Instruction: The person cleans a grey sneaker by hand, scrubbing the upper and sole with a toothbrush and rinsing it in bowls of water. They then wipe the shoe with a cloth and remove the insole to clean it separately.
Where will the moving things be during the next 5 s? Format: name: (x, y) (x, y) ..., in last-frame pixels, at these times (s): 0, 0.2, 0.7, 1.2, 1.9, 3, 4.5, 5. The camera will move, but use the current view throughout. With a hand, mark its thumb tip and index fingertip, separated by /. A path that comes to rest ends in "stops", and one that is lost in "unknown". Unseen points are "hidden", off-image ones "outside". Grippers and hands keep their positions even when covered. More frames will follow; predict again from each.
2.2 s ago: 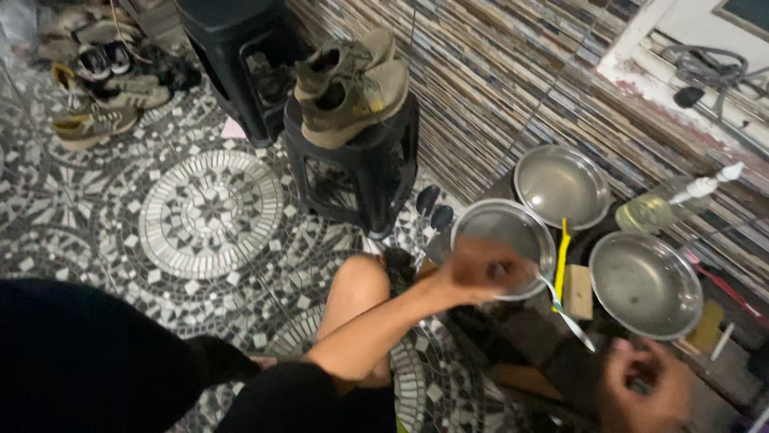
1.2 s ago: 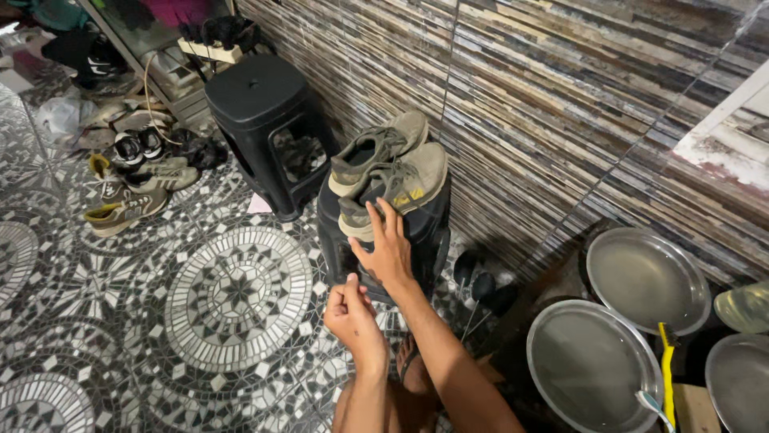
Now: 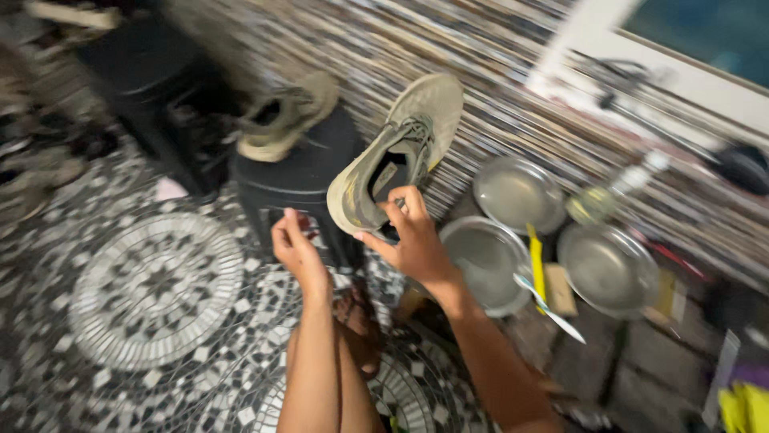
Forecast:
grey sneaker with yellow logo: (399, 154) (491, 192) (665, 387) (667, 395) (668, 395) (672, 395) (715, 395) (701, 366)
left hand: (289, 211)/(300, 219) (334, 214)/(341, 225) (518, 275)/(505, 278) (665, 424)/(648, 402) outside/(658, 426) outside/(651, 424) outside (662, 416)/(651, 413)
right hand: (361, 233)/(379, 211) (454, 284)/(472, 266) outside outside/(652, 432) outside outside outside outside

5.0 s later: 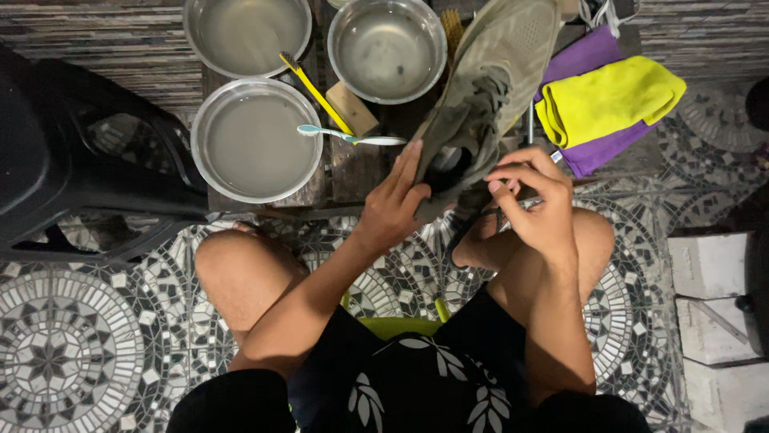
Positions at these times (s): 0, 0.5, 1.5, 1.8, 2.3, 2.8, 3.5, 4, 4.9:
grey sneaker with yellow logo: (483, 102) (490, 112) (482, 135) (497, 125) (503, 132) (490, 136) stops
left hand: (436, 187)/(431, 190) (439, 191)/(436, 192) (442, 208)/(437, 172) (490, 175)/(476, 141) (488, 177)/(496, 141) (475, 178)/(496, 136) (477, 184)/(488, 151) (475, 183)/(484, 155) (455, 173)/(483, 161)
right hand: (490, 181)/(488, 177) (491, 153)/(499, 143) (541, 92)/(536, 97) (508, 129)/(524, 131) (494, 111)/(497, 117) (563, 33)/(562, 39) (493, 136)/(495, 134) (491, 147)/(492, 138) (488, 149)/(487, 150)

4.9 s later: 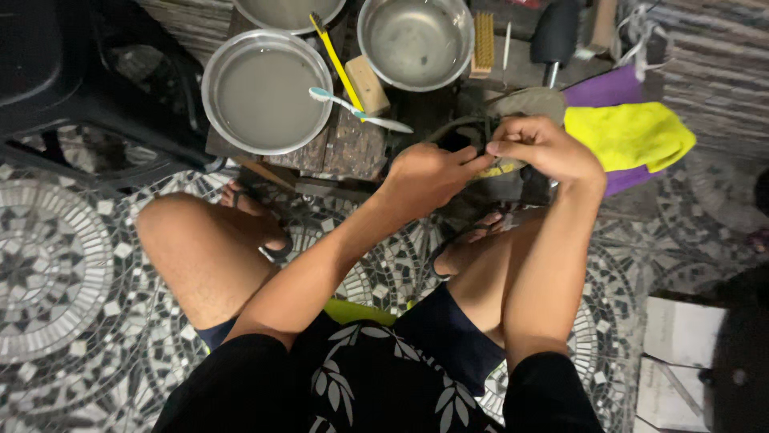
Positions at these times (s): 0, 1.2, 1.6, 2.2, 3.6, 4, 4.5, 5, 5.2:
grey sneaker with yellow logo: (490, 142) (473, 143) (476, 134) (480, 135) (471, 122) (476, 123) (476, 123) (510, 111) (520, 112)
left hand: (453, 168)/(482, 162) (460, 123)/(454, 109) (455, 101)/(454, 102) (466, 105)/(462, 106) (450, 99)/(445, 97) (455, 121)/(466, 118) (449, 121)/(467, 109) (456, 131)/(471, 116) (462, 132)/(478, 124)
right hand: (490, 152)/(489, 153) (479, 129)/(484, 130) (531, 130)/(524, 137) (504, 117)/(496, 136) (552, 147)/(548, 164) (548, 116)/(552, 105) (492, 154)/(495, 136) (512, 174)/(521, 141) (526, 170)/(530, 148)

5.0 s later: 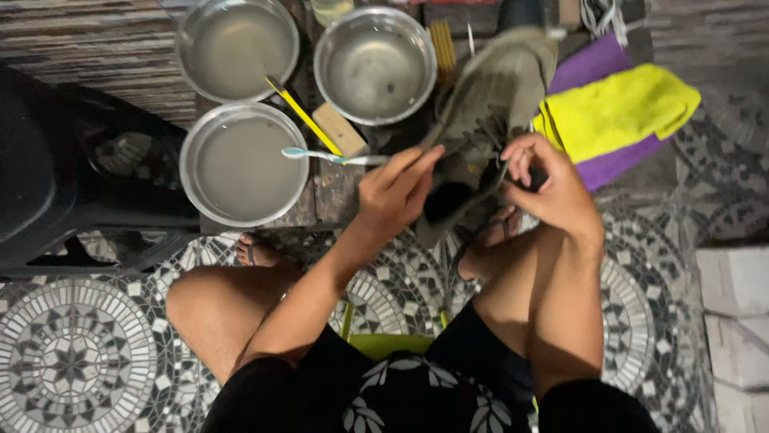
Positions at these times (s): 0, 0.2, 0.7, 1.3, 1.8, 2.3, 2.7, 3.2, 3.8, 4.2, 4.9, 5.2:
grey sneaker with yellow logo: (484, 130) (493, 131) (496, 132) (474, 156) (464, 164) (469, 158) (468, 158) (469, 162) stops
left hand: (432, 166)/(442, 151) (437, 170)/(450, 161) (445, 177)/(458, 168) (440, 160)/(445, 151) (464, 208)/(472, 181) (454, 217)/(481, 196) (453, 217)/(477, 193) (452, 220)/(476, 197) (453, 217)/(472, 191) (455, 222)/(476, 198) (455, 213)/(469, 204) (455, 222)/(478, 193)
right hand: (505, 188)/(505, 154) (518, 183)/(516, 160) (500, 176)/(514, 171) (494, 167)/(492, 169) (488, 169)/(484, 167) (494, 137)/(490, 137) (502, 169)/(510, 175) (492, 164)/(488, 159) (522, 152)/(527, 149) (485, 169)/(486, 166) (549, 99)/(566, 110) (475, 185)/(482, 181)

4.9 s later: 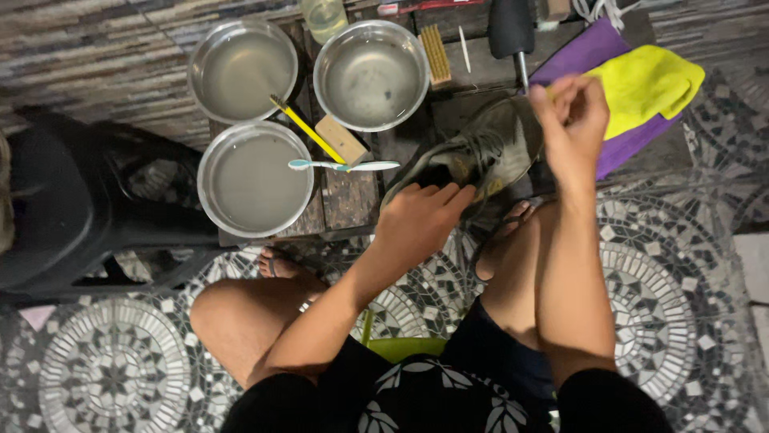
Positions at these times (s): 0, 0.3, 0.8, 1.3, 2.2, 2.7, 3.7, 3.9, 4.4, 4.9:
left hand: (453, 207)/(466, 197) (455, 216)/(476, 185) (459, 212)/(472, 189) (454, 225)/(481, 204) (459, 208)/(468, 178) (441, 136)/(435, 138) (436, 131)/(426, 135) stops
right hand: (539, 87)/(557, 96) (471, 178)/(478, 173) (479, 172)/(478, 168) (547, 48)/(537, 64) (462, 156)/(464, 146) (460, 153)/(458, 146) (463, 143)/(467, 156) (451, 138)/(451, 139) (463, 139)/(473, 159) (513, 213)/(532, 224)

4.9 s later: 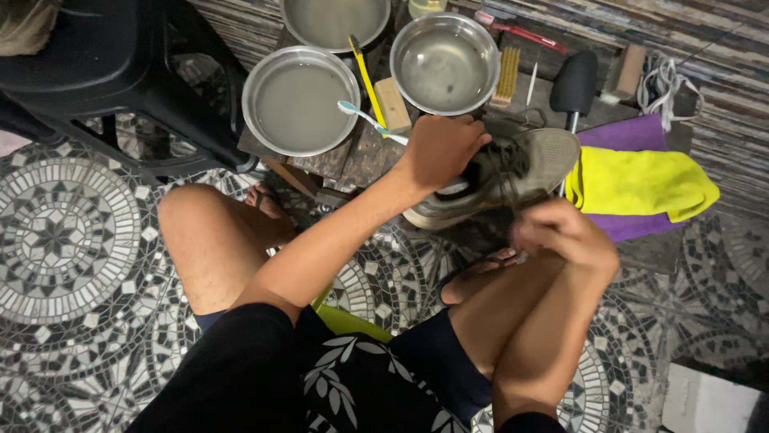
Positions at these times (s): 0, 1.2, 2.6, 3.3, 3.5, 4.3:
grey sneaker with yellow logo: (493, 176) (496, 172) (495, 154) (498, 149) (495, 147) (503, 153)
left hand: (483, 139)/(471, 140) (486, 145)/(482, 135) (472, 162)/(483, 152) (477, 158)/(476, 140) (476, 148)/(477, 137) (474, 146)/(481, 135)
right hand: (519, 233)/(529, 252) (594, 159)/(604, 155) (520, 181)/(527, 179) (449, 195)/(448, 192) (512, 168)/(511, 159) (513, 165)/(514, 168)

